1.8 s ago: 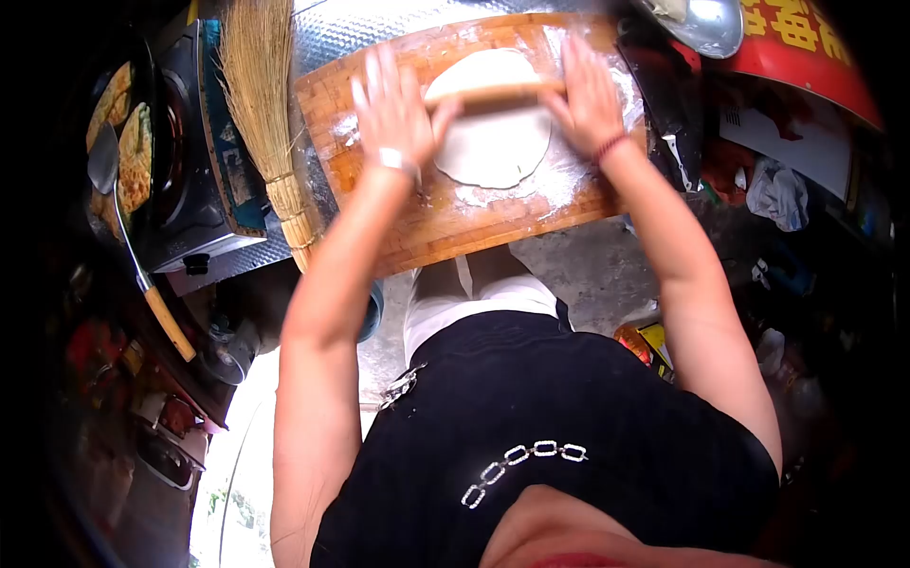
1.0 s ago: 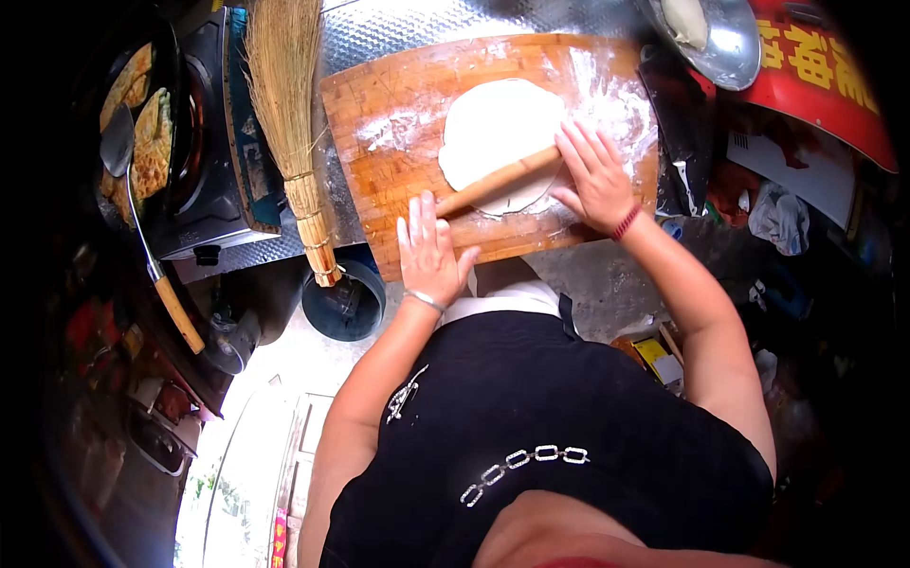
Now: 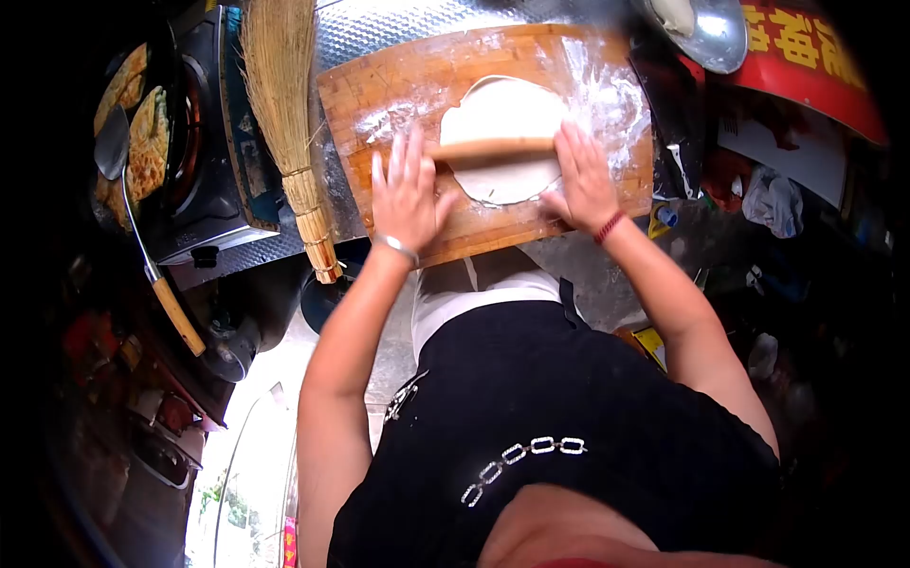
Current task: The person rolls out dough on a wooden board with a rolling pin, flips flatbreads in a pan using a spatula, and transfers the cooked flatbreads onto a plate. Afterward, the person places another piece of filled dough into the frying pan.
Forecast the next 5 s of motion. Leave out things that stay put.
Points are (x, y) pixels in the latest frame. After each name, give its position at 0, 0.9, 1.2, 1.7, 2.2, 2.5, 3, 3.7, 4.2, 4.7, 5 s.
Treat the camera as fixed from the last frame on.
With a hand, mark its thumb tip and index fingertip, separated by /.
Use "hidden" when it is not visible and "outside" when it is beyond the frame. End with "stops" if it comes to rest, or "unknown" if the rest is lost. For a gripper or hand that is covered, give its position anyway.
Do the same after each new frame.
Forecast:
wooden rolling pin: (492, 148) (507, 128) (525, 58) (542, 147) (615, 151) (658, 156) (715, 212) (652, 168) (523, 167) (566, 113) (567, 91)
flat round of white dough: (505, 139) (505, 139) (505, 139) (507, 136) (572, 159) (609, 102) (554, 102) (489, 114) (503, 121) stops
left hand: (459, 189)/(428, 155) (481, 68)/(453, 41) (484, 57)/(453, 23) (471, 143)/(454, 119) (617, 126)/(607, 92) (573, 106)/(560, 99) (533, 61)/(519, 36) (451, 135)/(422, 117) (472, 176)/(447, 151) (543, 70)/(522, 32) (537, 46)/(515, 11)
right hand: (540, 183)/(562, 125) (564, 151)/(579, 133) (588, 75)/(603, 67) (548, 221)/(556, 216) (568, 221)/(575, 197) (641, 234)/(649, 216) (676, 273)/(692, 252) (628, 216)/(624, 203) (564, 204)/(572, 186) (614, 113)/(654, 94) (622, 83)/(655, 66)

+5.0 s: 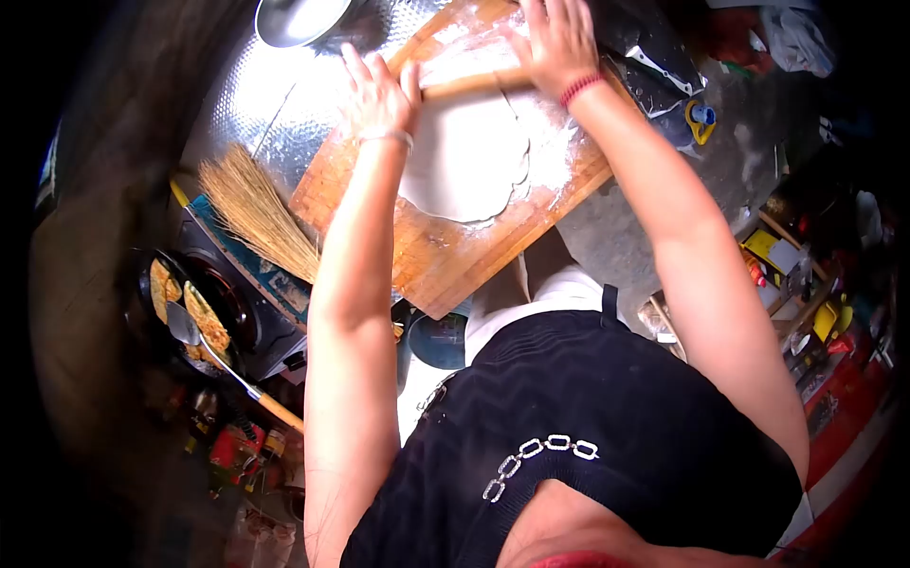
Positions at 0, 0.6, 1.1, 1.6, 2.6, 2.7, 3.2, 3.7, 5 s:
wooden rolling pin: (469, 85) (446, 110) (424, 96) (385, 61) (395, 109) (375, 89) (376, 106) (364, 104) (497, 74)
left hand: (414, 66)/(374, 53) (395, 125)/(364, 116) (377, 103)/(338, 97) (316, 65)/(296, 79) (356, 117)/(329, 119) (313, 87)/(282, 94) (322, 111)/(295, 116) (299, 109)/(269, 117) (420, 193)/(394, 191)
right hand: (508, 37)/outside (520, 102)/(503, 80) (450, 69)/(444, 23) (428, 28)/(431, 22) (427, 86)/(405, 47) (394, 45)/(378, 9) (394, 64)/(375, 21) (392, 73)/(377, 25) (564, 129)/(565, 104)

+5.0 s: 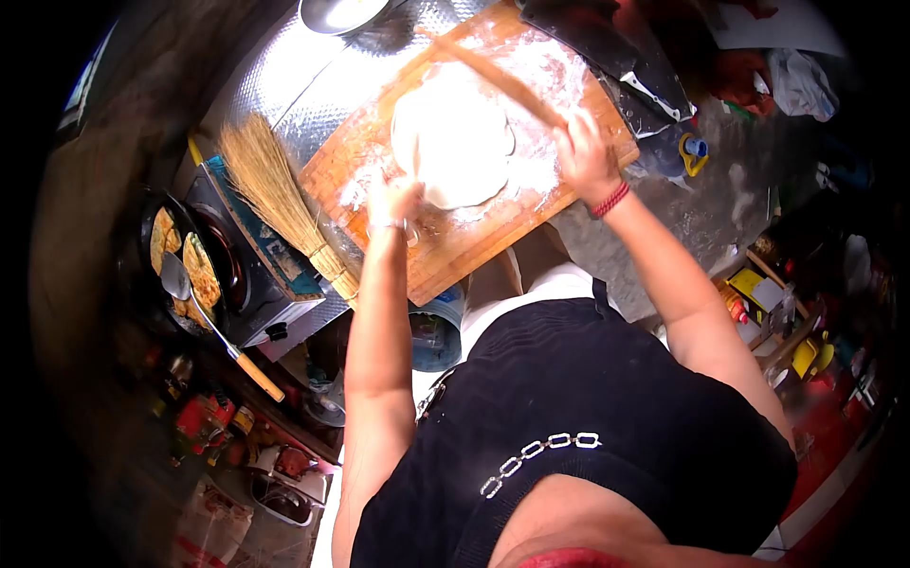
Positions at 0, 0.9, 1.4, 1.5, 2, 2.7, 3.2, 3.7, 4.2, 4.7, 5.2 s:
wooden rolling pin: (502, 82) (482, 151) (503, 94) (512, 81) (521, 109) (536, 129) (527, 135) (517, 224) (506, 107) (455, 89) (414, 88)
left hand: (420, 182)/(397, 178) (454, 114)/(433, 91) (480, 20)/(458, 2) (485, 30)/(468, 5) (505, 49)/(485, 26) unknown
right hand: (554, 135)/(558, 114) (525, 178)/(519, 151) (545, 114)/(541, 91) (557, 122)/(558, 99) (555, 138)/(558, 115) (557, 165)/(564, 139) (569, 159)/(571, 141) (569, 230)/(566, 210) (562, 88)/(582, 53) (498, 49)/(492, 10) (432, 50)/(432, 10)

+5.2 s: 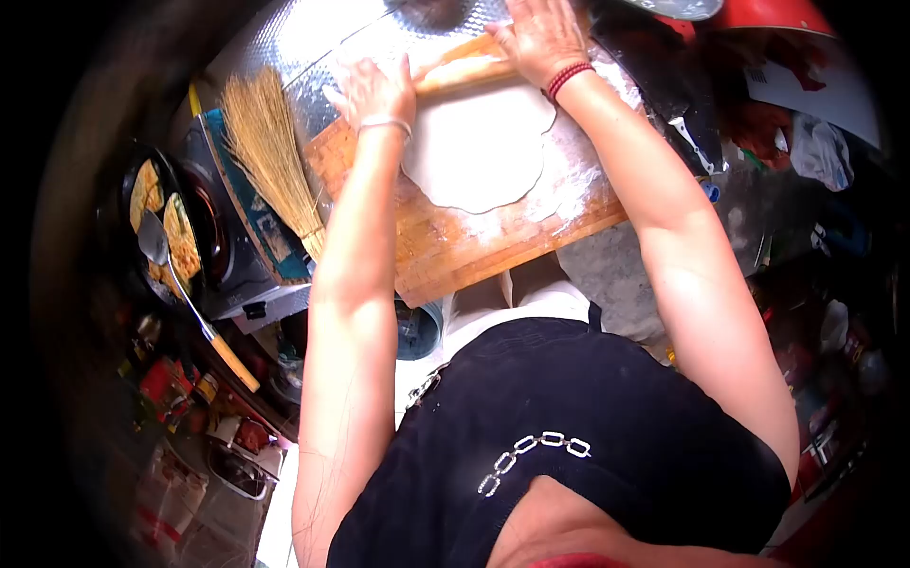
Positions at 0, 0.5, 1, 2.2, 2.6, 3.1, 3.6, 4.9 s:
wooden rolling pin: (459, 78) (484, 204) (531, 103) hidden (557, 115) stops
metal spatula with wooden handle: (188, 300) (188, 300) (188, 300) (181, 265) (119, 233) (113, 245) (144, 215) (161, 286)
long golden stuffed flatbread: (145, 192) (145, 192) (145, 192) (145, 192) (145, 192) (145, 192) (136, 216) (111, 251)
left hand: (402, 60)/(365, 58) (434, 242)/(412, 224) (409, 203)/(389, 193) (238, 394)/(225, 375) (187, 359)/(175, 357) (192, 354)/(179, 350) (191, 355)/(178, 351) (134, 238)/(119, 217)
right hand: (491, 42)/outside (566, 208)/(557, 185) (576, 170)/(587, 142) (211, 318)/(219, 310) (130, 299)/(112, 274) (90, 319)/(88, 278) (141, 267)/(138, 235) (205, 369)/(201, 347)

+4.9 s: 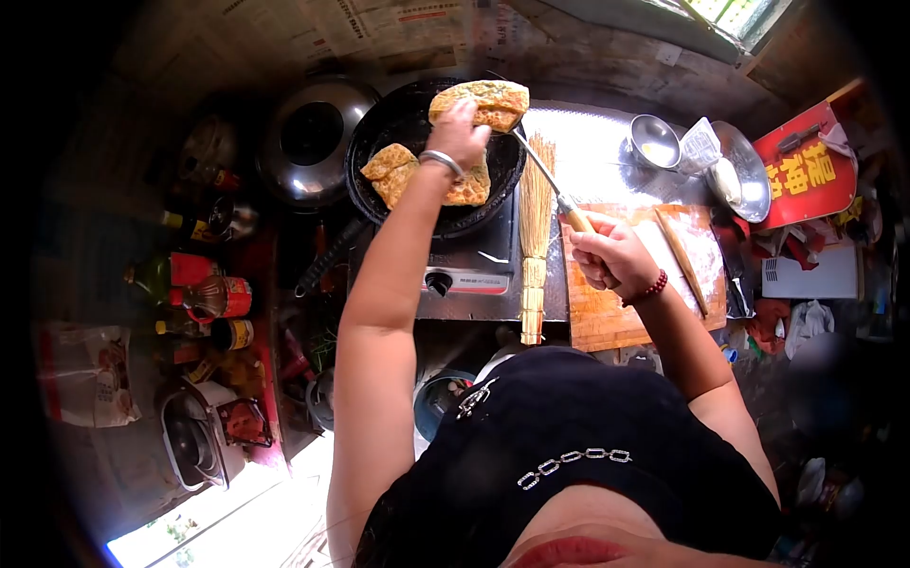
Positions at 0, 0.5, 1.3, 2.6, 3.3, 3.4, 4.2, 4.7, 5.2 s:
metal spatula with wooden handle: (543, 170) (531, 167) (551, 160) (560, 211) (566, 246) (561, 242) (584, 149) (573, 125) (596, 129)
long golden stuffed flatbread: (481, 105) (474, 94) (421, 135) stops
square golden stuffed flatbread: (469, 182) (469, 182) (469, 182) (469, 182) (469, 182) (469, 182) (469, 182) (471, 164) (444, 153)
left hand: (488, 125)/(471, 101) (436, 72)/(451, 82) (386, 98)/(350, 89) (388, 294)/(363, 295) (371, 301)/(346, 297) (367, 302)/(344, 298) (415, 262)/(396, 246) (478, 197)/(461, 181) (455, 171)/(442, 153)
right hand: (577, 237)/(564, 227) (549, 243)/(549, 226) (576, 256)/(576, 218) (620, 270)/(597, 278) (658, 267)/(640, 248) (656, 256)/(641, 242) (641, 193)/(628, 159) (615, 136)/(615, 127) (649, 134)/(632, 131)

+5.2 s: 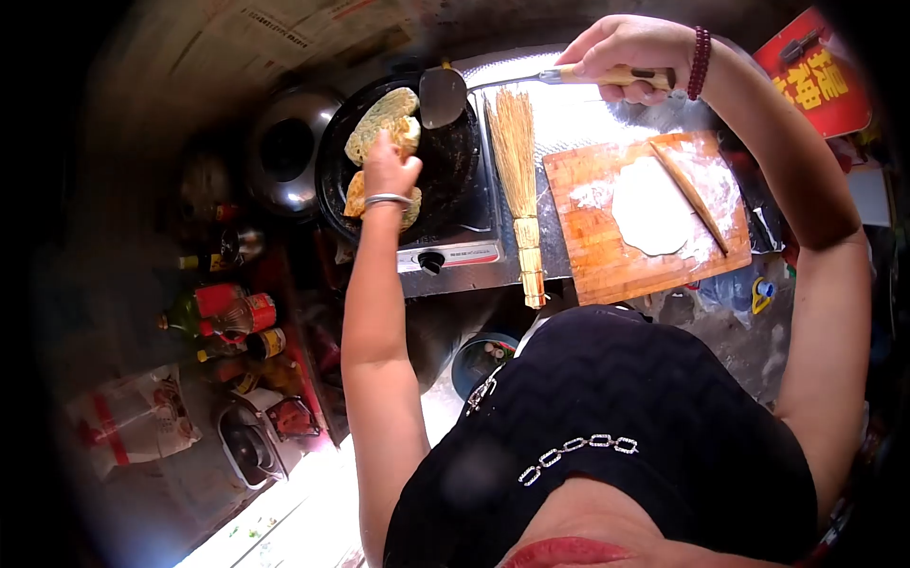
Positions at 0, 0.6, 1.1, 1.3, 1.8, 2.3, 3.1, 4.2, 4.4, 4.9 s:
metal spatula with wooden handle: (523, 80) (492, 164) (496, 112) (495, 114) (476, 151) (454, 189) (460, 198) (435, 207) (433, 221) (438, 188)
square golden stuffed flatbread: (402, 138) (413, 151) (421, 146) stops
golden flatbread with greens showing: (373, 199) (373, 199) (373, 199) (373, 199) (373, 199) (373, 199) (373, 199) (366, 192) (366, 194) (353, 166)
left hand: (411, 157)/(394, 143) (394, 166)/(399, 167) (386, 198)/(372, 184) (376, 254)/(357, 245) (339, 331)/(325, 331) (365, 326)/(347, 323) (348, 274)/(327, 268) (346, 239)/(336, 235) (340, 255)/(332, 255) (335, 296)/(328, 296)
right hand: (577, 70)/(567, 70) (559, 185)/(534, 177) (602, 137)/(556, 115) (591, 153)/(548, 121) (582, 185)/(535, 146) (535, 198)/(508, 172) (518, 158)/(514, 176) (491, 218)/(471, 208) (491, 244)/(464, 225) (521, 224)/(476, 190)

